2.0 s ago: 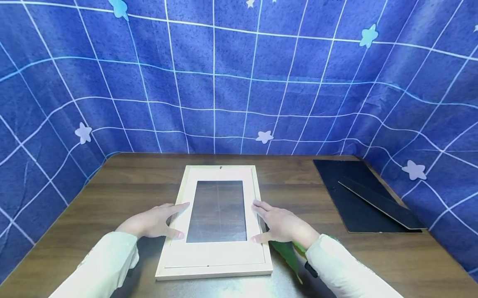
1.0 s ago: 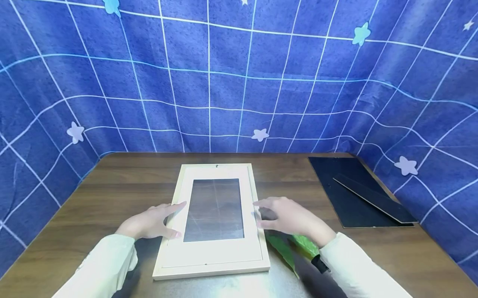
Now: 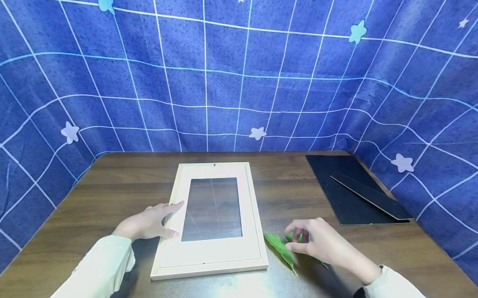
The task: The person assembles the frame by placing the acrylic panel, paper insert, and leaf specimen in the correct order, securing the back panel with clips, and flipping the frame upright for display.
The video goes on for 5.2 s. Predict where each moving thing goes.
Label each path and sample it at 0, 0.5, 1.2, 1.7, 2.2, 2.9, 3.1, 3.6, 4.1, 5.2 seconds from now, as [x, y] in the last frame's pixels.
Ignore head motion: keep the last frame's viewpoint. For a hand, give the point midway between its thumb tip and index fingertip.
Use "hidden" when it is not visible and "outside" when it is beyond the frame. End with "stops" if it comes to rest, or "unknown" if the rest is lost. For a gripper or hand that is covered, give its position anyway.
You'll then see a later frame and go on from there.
smooth light green leaf: [279, 248] [279, 247] [283, 242] [280, 246] [283, 245] [253, 208] [241, 200] [221, 196] [211, 191] [208, 190]
right hand: [279, 241] [282, 261] [289, 263] [291, 263] [298, 262] [266, 218] [255, 210] [233, 204] [219, 197] [218, 192]

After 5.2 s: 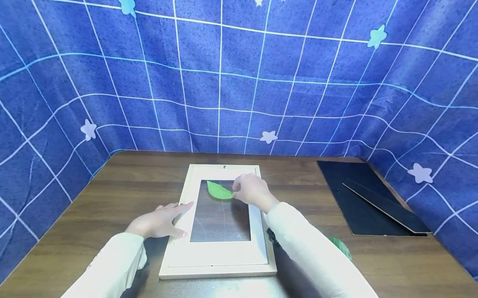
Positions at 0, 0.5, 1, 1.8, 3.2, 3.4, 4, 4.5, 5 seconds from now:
serrated light green leaf: [318, 249] [318, 249] [318, 249] [318, 249] [314, 250] [313, 250] [311, 239] [311, 228] [307, 230]
right hand: [229, 194] [241, 190] [271, 200] [317, 240] [326, 266] [323, 264] [322, 255] [316, 241] [315, 243]

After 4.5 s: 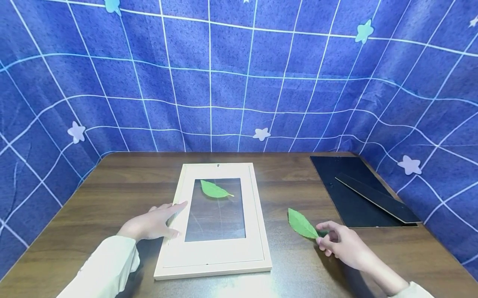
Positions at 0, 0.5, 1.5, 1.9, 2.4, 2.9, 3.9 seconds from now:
serrated light green leaf: [301, 224] [297, 226] [269, 214] [242, 209] [219, 206] [206, 208] [203, 207]
right hand: [310, 236] [309, 238] [282, 221] [258, 215] [232, 211] [221, 217] [205, 215]

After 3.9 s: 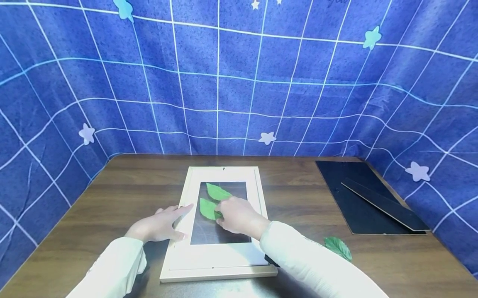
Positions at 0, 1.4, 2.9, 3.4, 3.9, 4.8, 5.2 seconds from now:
small dark green leaf: [338, 248] [338, 248] [338, 248] [339, 247] [338, 244] [322, 222] [298, 220]
right hand: [211, 218] [219, 205] [332, 227] [343, 252] [344, 259] [324, 239] [301, 233]

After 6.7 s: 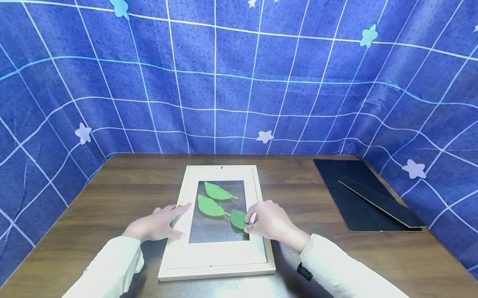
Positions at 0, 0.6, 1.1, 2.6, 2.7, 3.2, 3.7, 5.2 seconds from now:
right hand: [241, 228] [239, 228] [236, 225] [221, 220] [218, 220] [210, 222] [206, 222] [222, 206]

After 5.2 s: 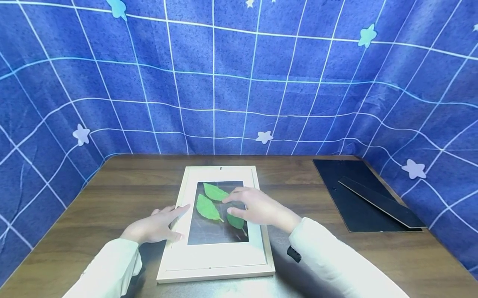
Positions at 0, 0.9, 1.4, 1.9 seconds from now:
right hand: [220, 207] [269, 189] [298, 189] [327, 189]

